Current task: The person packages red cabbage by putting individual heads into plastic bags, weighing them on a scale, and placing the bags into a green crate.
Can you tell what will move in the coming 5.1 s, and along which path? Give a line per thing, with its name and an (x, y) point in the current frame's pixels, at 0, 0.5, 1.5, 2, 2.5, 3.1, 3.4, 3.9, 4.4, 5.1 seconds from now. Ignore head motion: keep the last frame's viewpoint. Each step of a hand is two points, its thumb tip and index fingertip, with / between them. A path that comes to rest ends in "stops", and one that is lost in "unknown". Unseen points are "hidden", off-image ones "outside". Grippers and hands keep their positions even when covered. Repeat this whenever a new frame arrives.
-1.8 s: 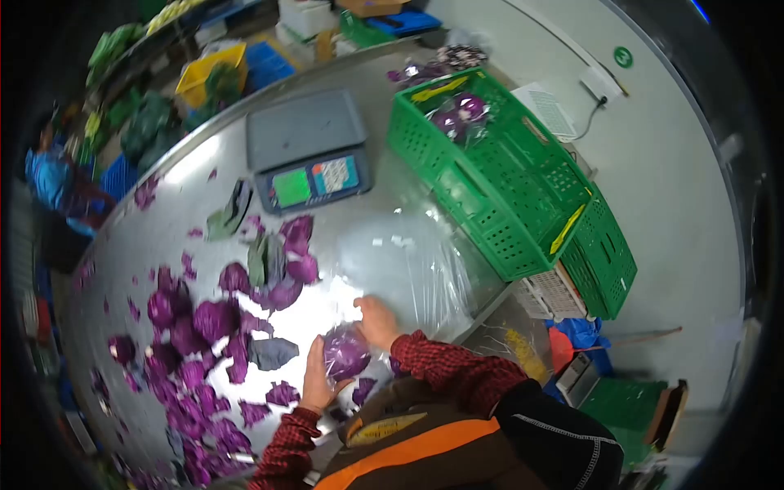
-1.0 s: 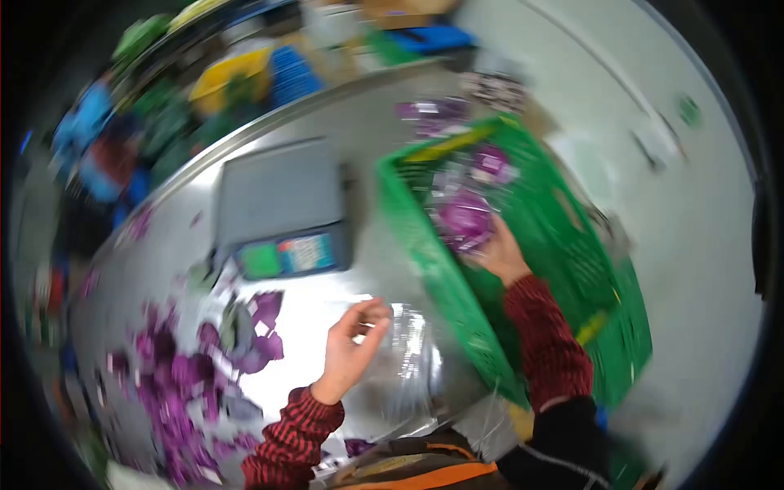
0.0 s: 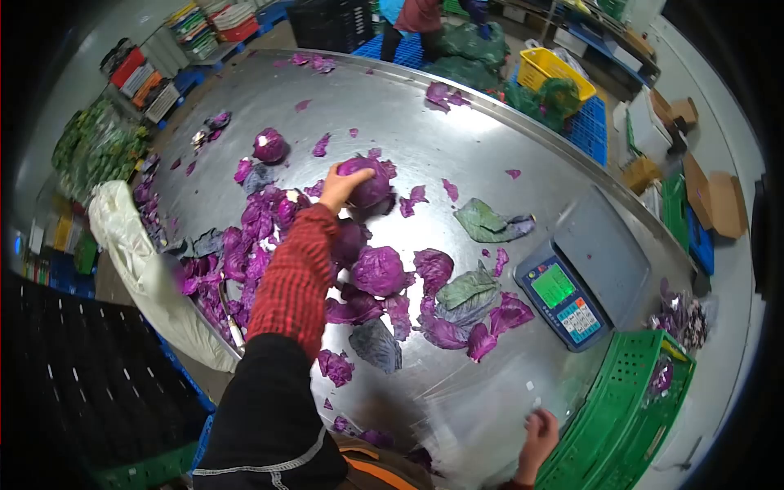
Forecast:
red cabbage head: (365, 184) (429, 466) (444, 446) (441, 436) (439, 412) (449, 423) (448, 426) (447, 415) stops
clear plastic bag: hidden hidden (483, 457) (456, 453) (449, 431) (458, 458) (447, 470) (440, 463) (436, 450) (435, 455)
left hand: (373, 175)/(349, 162) (452, 448)/(472, 424) (476, 452)/(474, 448) (435, 476)/(438, 436) (435, 418)/(434, 409) (436, 435)/(432, 433) (415, 445)/(411, 443) (411, 455)/(420, 437) (399, 441)/(406, 422) (400, 440)/(409, 418)
right hand: (533, 419)/(539, 412) (468, 489)/(459, 449) (465, 470)/(467, 453) (472, 462)/(456, 443) (468, 442)/(467, 442) (490, 472)/(490, 474) (485, 489)/(491, 488) (400, 473)/(412, 473) unknown

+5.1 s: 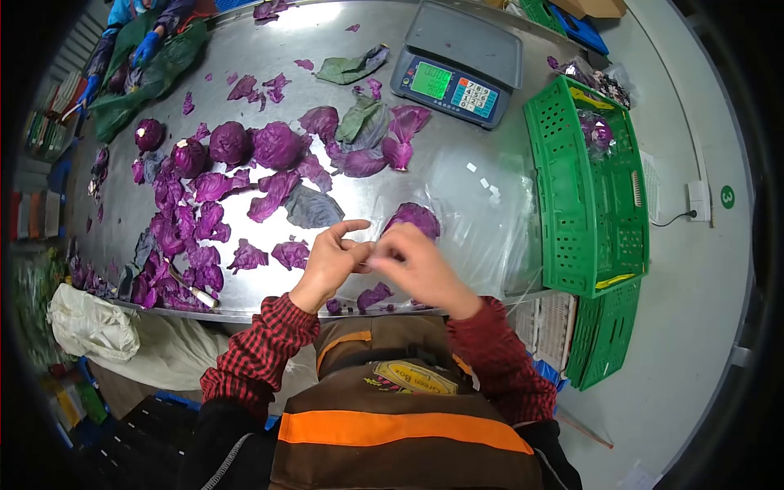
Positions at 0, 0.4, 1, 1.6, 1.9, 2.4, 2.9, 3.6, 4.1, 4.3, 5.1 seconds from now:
red cabbage head: (413, 227) (413, 227) (413, 227) (413, 227) (389, 268) (383, 288) (381, 285) (614, 208) (612, 173) (603, 163) (604, 164)
clear plastic bag: (408, 235) (406, 242) (411, 236) (412, 235) (385, 256) (373, 287) (375, 286) (636, 206) (616, 172) (606, 162) (604, 166)
left hand: (369, 247)/(366, 228) (362, 249)/(361, 231) (353, 257)/(348, 229) (360, 242)/(363, 240) (335, 233)/(334, 248) (349, 280)/(343, 275) (360, 310)/(357, 271) (612, 223)/(605, 179) (539, 197)/(535, 184) (508, 194)/(500, 186) (241, 182)/(228, 187)
right hand: (391, 257)/(397, 248) (546, 346)/(546, 335) (456, 221)/(458, 217) (476, 221)/(477, 226) (444, 229)/(441, 233) (413, 271)/(418, 268) (404, 270)/(399, 257) (622, 231)/(620, 204) (617, 180)/(608, 180) (606, 169)/(603, 175) (620, 180)/(616, 176)

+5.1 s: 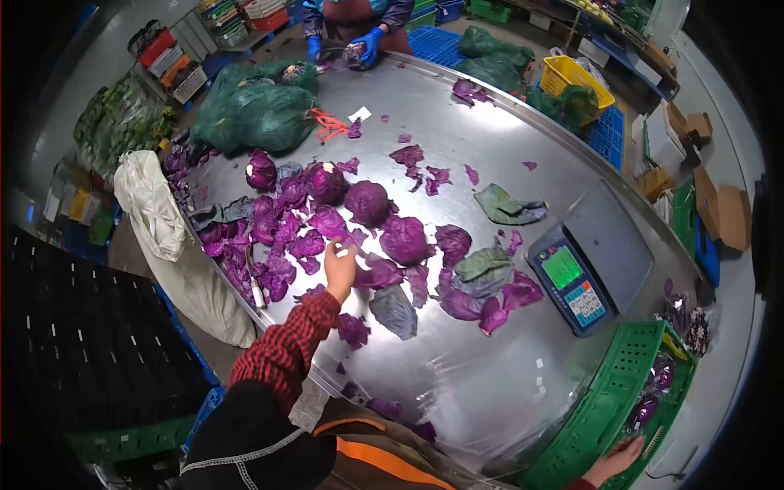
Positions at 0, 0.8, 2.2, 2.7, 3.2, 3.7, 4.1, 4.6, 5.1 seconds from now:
red cabbage head: (326, 183) (344, 223) (614, 256) (614, 251) (564, 419) (470, 427) (464, 421) (467, 406) (474, 415)
red cabbage head: (261, 171) (261, 171) (317, 226) (405, 311) (389, 311) stops
clear plastic bag: hidden hidden hidden hidden (495, 415) (501, 423) (480, 418) (478, 407) (468, 427)
left hand: (355, 247)/(342, 239) (329, 217)/(334, 198) (313, 237)/(318, 206) (420, 344)/(444, 313) (476, 390)/(479, 388) (485, 404)/(485, 401) (452, 439)/(467, 402) (452, 404)/(453, 384) (457, 404)/(459, 399)
right hand: (641, 439)/(641, 432) (432, 351)/(437, 342) (645, 319)/(641, 332) (613, 246)/(630, 249) (576, 433)/(574, 409) (473, 435)/(477, 419) (481, 425)/(470, 411) (487, 439)/(498, 446) (502, 444)/(507, 448)

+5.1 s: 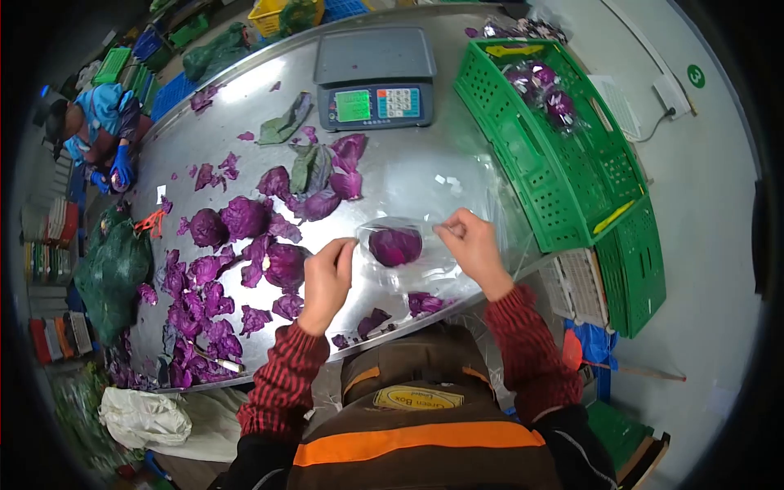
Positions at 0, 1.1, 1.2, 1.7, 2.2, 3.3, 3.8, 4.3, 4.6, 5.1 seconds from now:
red cabbage head: (396, 244) (381, 265) (381, 265) (381, 265) (381, 265) (425, 241) (564, 110) (549, 106) (544, 101) (544, 101)
red cabbage head: (285, 266) (285, 266) (285, 266) (285, 266) (285, 266) (285, 266) (285, 266) (285, 266) (285, 266) (269, 249)
clear plastic bag: (398, 254) (366, 291) (360, 286) (380, 295) (391, 283) (429, 238) (561, 107) (550, 106) (545, 101) (545, 101)
left hand: (351, 247)/(353, 244) (334, 295)/(334, 270) (333, 292)/(333, 268) (330, 289)/(330, 268) (350, 285)/(348, 265) (406, 244)/(406, 245) (537, 138)/(527, 114) (401, 249)/(395, 245) (310, 274)/(290, 279) (250, 245)/(262, 236)
right hand: (440, 233)/(452, 232) (564, 275)/(566, 287) (588, 302)/(588, 301) (449, 295)/(452, 269) (438, 274)/(436, 270) (463, 240)/(452, 235) (576, 120)/(565, 122) (557, 130)/(555, 128) (619, 278)/(616, 270) (482, 268)/(487, 245)

